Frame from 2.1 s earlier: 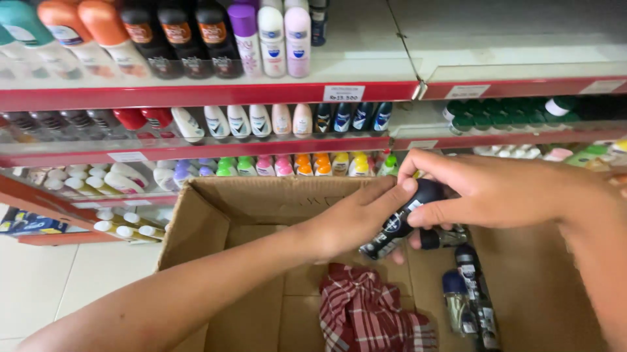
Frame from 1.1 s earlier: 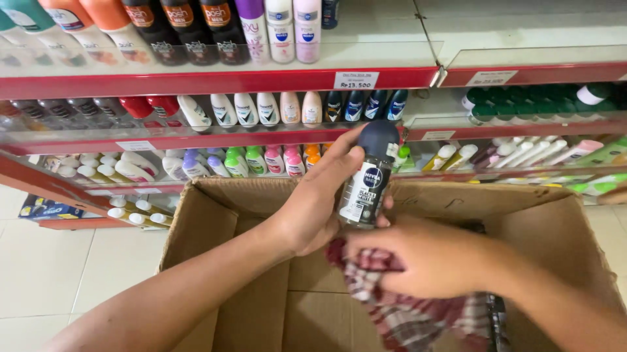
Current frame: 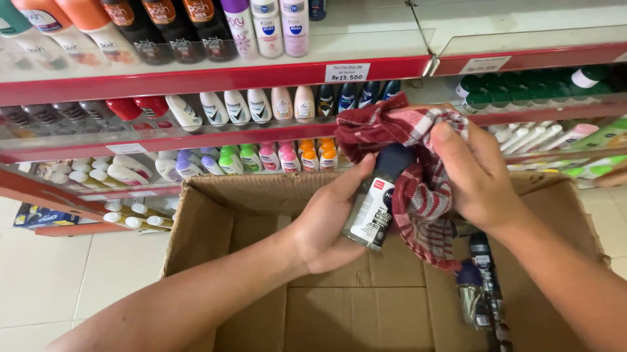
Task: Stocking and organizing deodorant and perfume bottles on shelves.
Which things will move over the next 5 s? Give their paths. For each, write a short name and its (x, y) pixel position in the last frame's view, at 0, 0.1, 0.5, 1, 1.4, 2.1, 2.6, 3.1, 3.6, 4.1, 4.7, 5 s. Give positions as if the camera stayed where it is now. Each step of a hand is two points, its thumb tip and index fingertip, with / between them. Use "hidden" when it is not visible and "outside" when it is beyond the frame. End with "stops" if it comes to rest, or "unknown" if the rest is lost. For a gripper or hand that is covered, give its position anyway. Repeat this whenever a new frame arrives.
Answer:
black-and-white Nivea roll-on deodorant: (378, 199) (380, 199) (375, 331) outside (440, 265) (454, 259) (455, 258) hidden hidden hidden hidden hidden
blue Nivea roll-on deodorant: (473, 294) (473, 294) (473, 294) (473, 294) (494, 287) (475, 238) (513, 318) (422, 306) (372, 192) (407, 213) (356, 301) (415, 194)
red plaid cloth: (416, 166) (421, 167) (440, 288) (419, 303) (419, 303) (419, 303) (419, 303) (419, 303) (446, 245) (420, 202) (406, 234) (370, 246)
left hand: (369, 156)/(396, 169) (371, 157)/(400, 171) (410, 321)/(387, 329) outside (449, 283)/(452, 267) (455, 243)/(446, 246) (442, 256)/(439, 243) (433, 234)/(422, 220) (355, 155)/(365, 150) (376, 174)/(406, 143) (384, 206)/(419, 208) (377, 199)/(410, 191)
right hand: (441, 128)/(406, 127) (446, 126)/(413, 126) (377, 249)/(388, 244) (462, 294)/(461, 270) (482, 285)/(460, 258) (457, 228)/(443, 225) (439, 238)/(431, 216) (409, 271)/(410, 268) (445, 247)/(423, 202) (368, 321)/(357, 275) (391, 213)/(381, 177) (361, 289)/(353, 244)

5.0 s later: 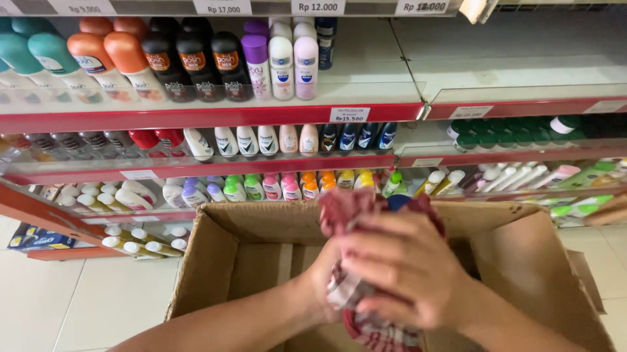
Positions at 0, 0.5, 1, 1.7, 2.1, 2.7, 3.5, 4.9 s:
blue Nivea roll-on deodorant: (397, 207) (373, 180) (370, 194) (367, 209) (385, 212) (373, 228) (372, 213) (369, 213)
red plaid cloth: (367, 264) (375, 262) (381, 253) (371, 264) (364, 267) (403, 250) (372, 272) (400, 246)
left hand: (375, 225)/(405, 219) (348, 202)/(369, 227) (370, 214)/(379, 201) (344, 192)/(363, 193) (363, 197)/(386, 184) (364, 204)/(395, 212) (356, 190)/(381, 188) (365, 183)/(380, 187)
right hand: (358, 304)/(352, 261) (358, 263)/(379, 227) (383, 268)/(381, 243) (380, 291)/(361, 272) (376, 284)/(358, 270) (398, 236)/(397, 215) (372, 275)/(371, 256) (388, 217)/(396, 198)

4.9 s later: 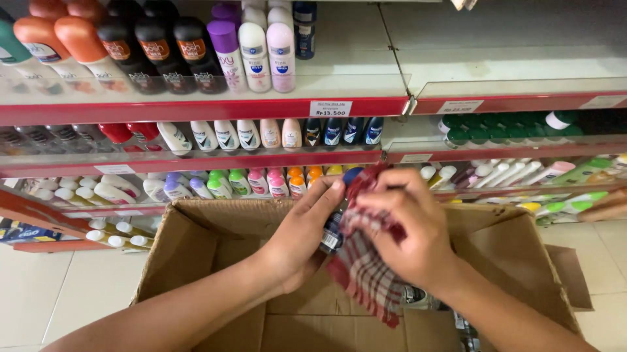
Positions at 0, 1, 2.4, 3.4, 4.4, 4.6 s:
blue Nivea roll-on deodorant: (340, 213) (345, 212) (343, 218) (343, 224) (344, 239) (340, 228)
red plaid cloth: (370, 249) (342, 285) (343, 286) (341, 279) (367, 272) (368, 277)
left hand: (338, 181)/(355, 185) (325, 192)/(351, 208) (322, 194)/(348, 192) (326, 200)/(344, 202) (350, 205)/(366, 207) (332, 194)/(355, 213)
right hand: (360, 218)/(367, 198) (332, 276)/(321, 249) (339, 281)/(333, 256) (338, 292)/(324, 275) (360, 242)/(360, 223) (356, 247)/(347, 227)

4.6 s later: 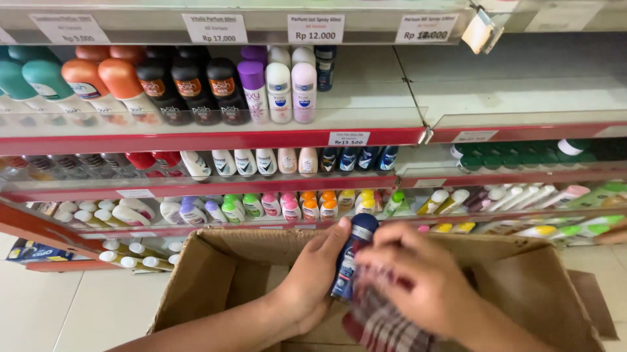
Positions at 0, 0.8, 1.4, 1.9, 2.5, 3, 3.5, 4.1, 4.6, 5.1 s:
blue Nivea roll-on deodorant: (353, 257) (354, 240) (361, 225) (352, 239) (340, 224) (353, 223) (358, 224) (366, 257) (374, 258) (350, 236)
red plaid cloth: (384, 311) (399, 291) (396, 304) (406, 278) (386, 289) (409, 282) (381, 320) (424, 275) (396, 304) (368, 287)
left hand: (345, 223)/(368, 242) (342, 216)/(363, 214) (350, 213)/(374, 222) (342, 217)/(359, 210) (323, 208)/(341, 205) (337, 214)/(352, 213) (342, 216)/(358, 215) (354, 222)/(378, 239) (373, 246)/(365, 251) (338, 212)/(357, 200)
right hand: (370, 279)/(361, 258) (376, 250)/(383, 230) (363, 269)/(367, 249) (382, 234)/(395, 221) (369, 276)/(373, 260) (387, 234)/(396, 218) (353, 301)/(354, 295) (407, 213)/(410, 195) (377, 280)/(384, 229) (346, 292)/(370, 212)

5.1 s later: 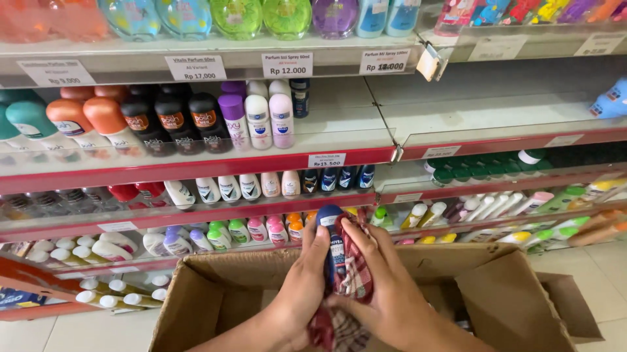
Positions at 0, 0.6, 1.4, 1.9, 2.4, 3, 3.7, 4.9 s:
blue Nivea roll-on deodorant: (333, 246) (321, 245) (322, 235) (341, 220) (332, 164) (317, 102) (306, 120) (305, 120)
red plaid cloth: (348, 288) (356, 304) (348, 306) (268, 335) stops
left hand: (320, 225)/(337, 213) (333, 232)/(333, 231) (325, 230)/(336, 216) (338, 247)/(328, 193) (315, 178)/(313, 146) (291, 164)/(292, 137) (286, 164)/(284, 132) (286, 163)/(270, 126)
right hand: (331, 298)/(347, 221) (366, 287)/(340, 248) (358, 304)/(348, 263) (351, 291)/(347, 258) (322, 179)/(329, 143) (311, 115)/(317, 99) (301, 130)/(315, 127) (298, 131)/(312, 124)

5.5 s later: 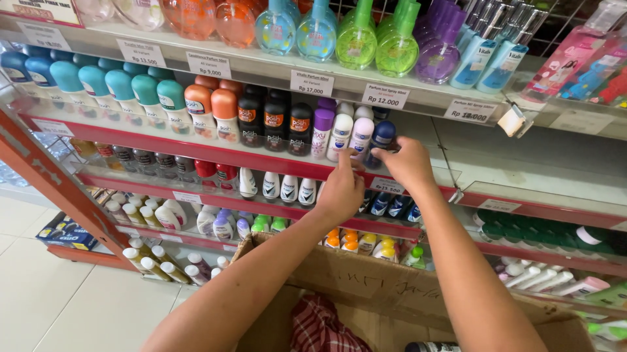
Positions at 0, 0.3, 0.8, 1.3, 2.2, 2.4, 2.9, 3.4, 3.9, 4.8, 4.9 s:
red plaid cloth: (323, 328) (323, 328) (323, 328) (323, 328) (323, 328) (323, 328) (330, 349) (479, 284) (444, 257) (438, 266) (453, 256)
black-and-white Nivea roll-on deodorant: hidden hidden (438, 340) outside (460, 249) (425, 222) (419, 244) (426, 252) (432, 271) (443, 303) (455, 302)
left hand: (357, 178)/(353, 149) (360, 180)/(358, 153) (398, 216)/(406, 212) outside/(417, 345) (461, 263)/(462, 240) (421, 224)/(431, 212) (414, 254)/(429, 231) (427, 287)/(427, 233) (434, 324)/(439, 276) (461, 337)/(462, 291) (467, 327)/(461, 313)
right hand: (374, 153)/(386, 148) (386, 161)/(401, 137) (422, 215)/(421, 205) outside (444, 284)/(453, 258) (416, 268)/(419, 246) outside (498, 269)/(489, 246) (448, 281)/(462, 252) (452, 274)/(450, 255) (471, 261)/(464, 234)

